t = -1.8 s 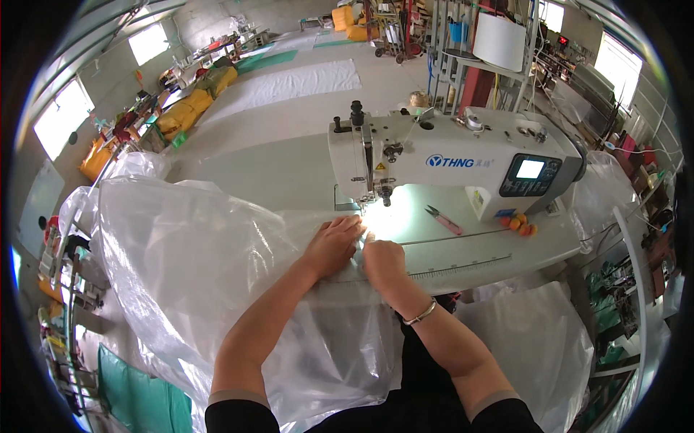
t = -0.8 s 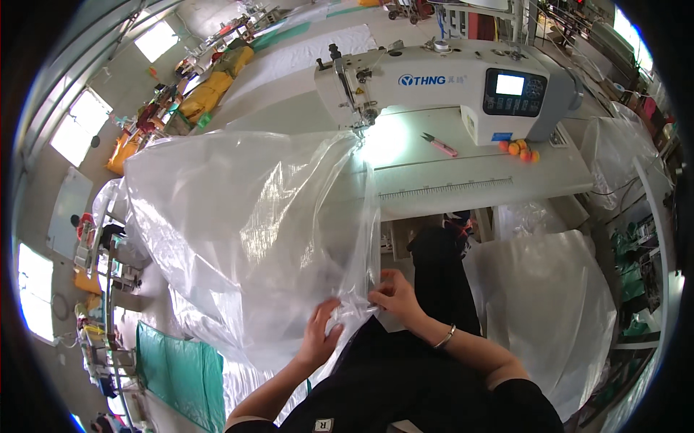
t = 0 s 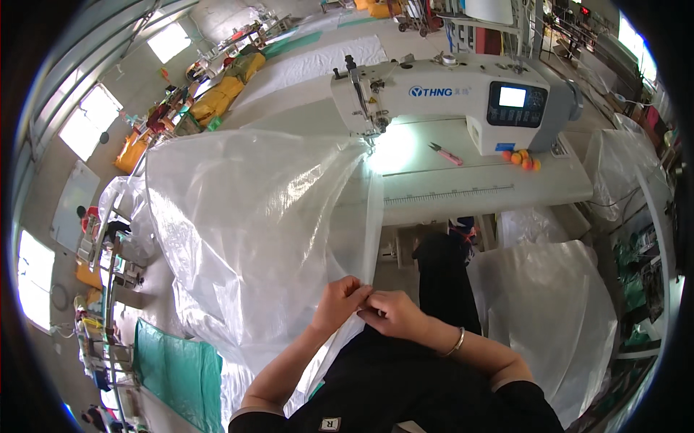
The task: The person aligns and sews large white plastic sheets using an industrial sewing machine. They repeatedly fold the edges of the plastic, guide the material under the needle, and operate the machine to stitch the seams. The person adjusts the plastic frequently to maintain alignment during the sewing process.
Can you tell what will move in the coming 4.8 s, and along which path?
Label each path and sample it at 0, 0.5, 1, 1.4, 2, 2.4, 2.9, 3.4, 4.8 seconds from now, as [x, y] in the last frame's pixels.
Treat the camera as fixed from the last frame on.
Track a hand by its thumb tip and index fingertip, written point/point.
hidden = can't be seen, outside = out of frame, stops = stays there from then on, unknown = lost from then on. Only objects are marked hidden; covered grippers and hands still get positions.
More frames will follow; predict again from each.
large translucent plastic bag: [260, 244] [266, 239] [262, 235] [262, 224] [265, 226] [263, 222] [260, 219] [260, 228] [263, 252]
left hand: [364, 290]/[364, 295] [381, 298]/[369, 300] [374, 296]/[365, 299] [374, 280]/[366, 285] [374, 236]/[378, 231] [370, 207]/[379, 196] [366, 164]/[368, 159] [303, 299]/[307, 277] [344, 333]/[346, 329]
right hand: [368, 309]/[368, 302] [361, 271]/[353, 261] [385, 175]/[386, 170] [384, 186]/[388, 181] [388, 204]/[390, 200] [381, 220]/[386, 213] [377, 184]/[381, 181] [362, 251]/[368, 235] [357, 370]/[362, 365]

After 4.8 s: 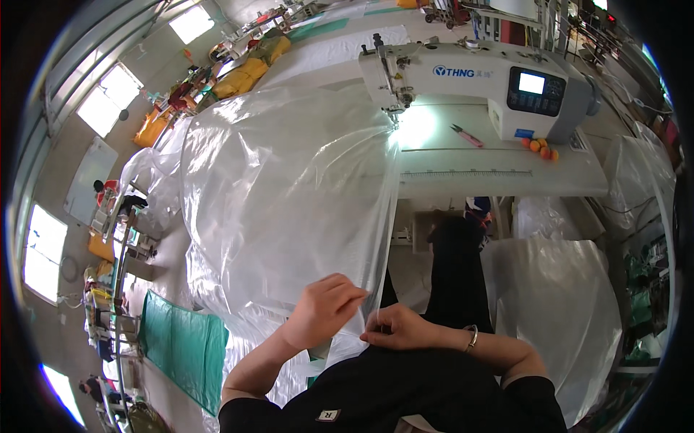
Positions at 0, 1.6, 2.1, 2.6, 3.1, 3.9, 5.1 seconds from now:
large translucent plastic bag: [282, 211] [288, 196] [284, 182] [281, 177] [289, 177] [280, 172] [280, 164]
left hand: [355, 298]/[359, 294] [395, 313]/[383, 312] [377, 275]/[368, 278] [385, 214]/[374, 222] [418, 199]/[414, 202] [396, 163]/[398, 154] [389, 171]/[394, 159]
right hand: [364, 340]/[370, 337] [404, 170]/[413, 171] [405, 162]/[409, 154] [403, 156]/[406, 156] [419, 198]/[424, 187] [404, 185]/[402, 171] [400, 184]/[401, 169]

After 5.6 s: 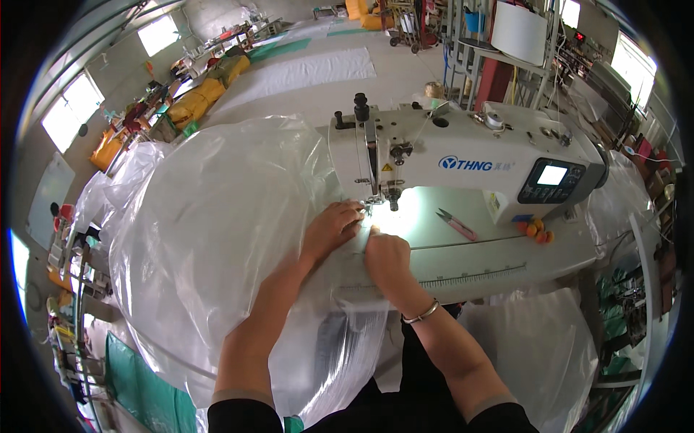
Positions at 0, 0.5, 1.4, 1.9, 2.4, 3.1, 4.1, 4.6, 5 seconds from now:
large translucent plastic bag: [222, 249] [226, 257] [230, 257] [221, 267] [222, 275] [218, 283] [168, 333] [175, 321] [137, 343]
pink thread snips: [458, 225] [458, 225] [458, 225] [438, 224] [376, 236] [389, 226] [390, 227] [395, 228] [398, 237]
left hand: [356, 227]/[359, 218] [373, 247]/[376, 232] [372, 267]/[371, 248] [353, 228]/[352, 215] [320, 230]/[318, 226] [322, 249]/[319, 244] [238, 328]/[218, 307] [227, 380]/[229, 376] [95, 377]/[91, 359]
right hand: [373, 244]/[375, 237] [393, 220]/[394, 227] [403, 195]/[409, 201] [433, 226]/[436, 220] [375, 238]/[376, 227] [387, 225]/[385, 214] [389, 229]/[389, 216] [391, 230]/[394, 217] [302, 317]/[293, 286]

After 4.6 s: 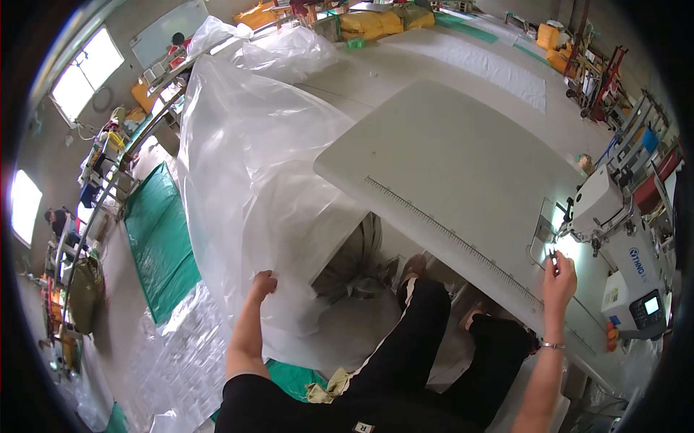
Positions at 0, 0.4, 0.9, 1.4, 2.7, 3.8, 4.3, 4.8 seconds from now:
large translucent plastic bag: [266, 195] [237, 194] [282, 255] [327, 290] [426, 312] [414, 285] [472, 310] [509, 315]
pink thread snips: [555, 263] [569, 272] stops
left hand: [275, 281]/[278, 278] [139, 198]/[151, 175] [376, 398]/[390, 387] [372, 294]/[403, 278] [424, 234]/[442, 214] [357, 138]/[362, 130] [536, 285]/[556, 267] [541, 351]/[568, 330]
right hand: [551, 262]/[558, 254] [461, 285]/[480, 254] [465, 337]/[463, 327] outside/[554, 413] [558, 371]/[558, 357] [539, 365]/[532, 368] [526, 374]/[526, 369] outside

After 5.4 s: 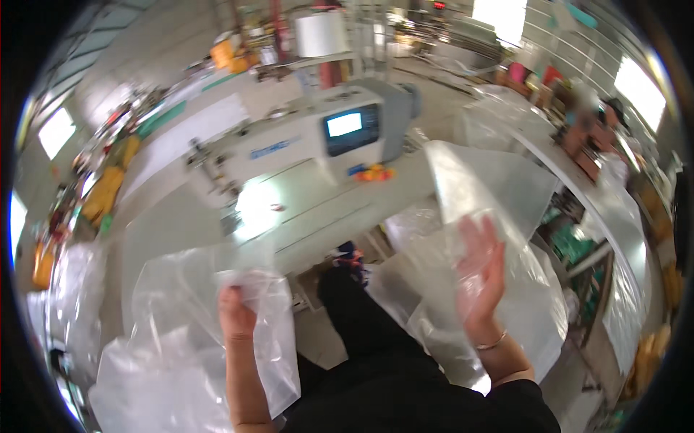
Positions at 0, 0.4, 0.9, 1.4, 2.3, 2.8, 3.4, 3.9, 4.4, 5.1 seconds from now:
large translucent plastic bag: [195, 352] [145, 400] outside [151, 371] [197, 394] [198, 380] [218, 356] [233, 340] [237, 336] [231, 326]
rounded translucent plastic sheet: [477, 254] [240, 267] [243, 298] [259, 304] [225, 317] [208, 301] [231, 279] [241, 271] [240, 274] [242, 261]
right hand: [503, 244]/[480, 216] [108, 275]/[119, 256] [286, 305]/[239, 279] [219, 367]/[203, 346] [315, 372]/[309, 360] [310, 263]/[310, 256] [305, 219]/[299, 214] [304, 212]/[294, 219] [295, 242]/[296, 248] [292, 226]/[294, 207]

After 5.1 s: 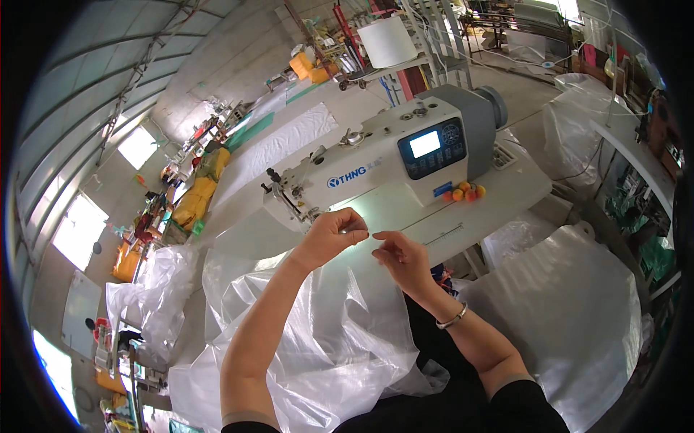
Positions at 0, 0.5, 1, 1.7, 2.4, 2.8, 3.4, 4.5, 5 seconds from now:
large translucent plastic bag: [304, 346] [302, 347] [300, 353] [278, 377] [286, 364] [287, 362] [287, 357] [275, 352] [270, 343]
rounded translucent plastic sheet: [314, 298] [312, 298] [304, 311] hidden hidden hidden hidden hidden hidden
left hand: [366, 235]/[363, 232] [364, 235]/[363, 236] [316, 219]/[319, 219] [296, 304]/[298, 303] [325, 264]/[326, 272] [325, 260]/[327, 265] [334, 259]/[333, 270] [341, 273]/[336, 254] [339, 265]/[333, 248]
right hand: [375, 255]/[377, 236] [374, 242]/[380, 240] [359, 289]/[356, 273] [363, 374]/[368, 376] [337, 288]/[331, 265] [359, 323]/[353, 308] [343, 274]/[339, 266] [343, 250]/[339, 249] [336, 223]/[339, 226]

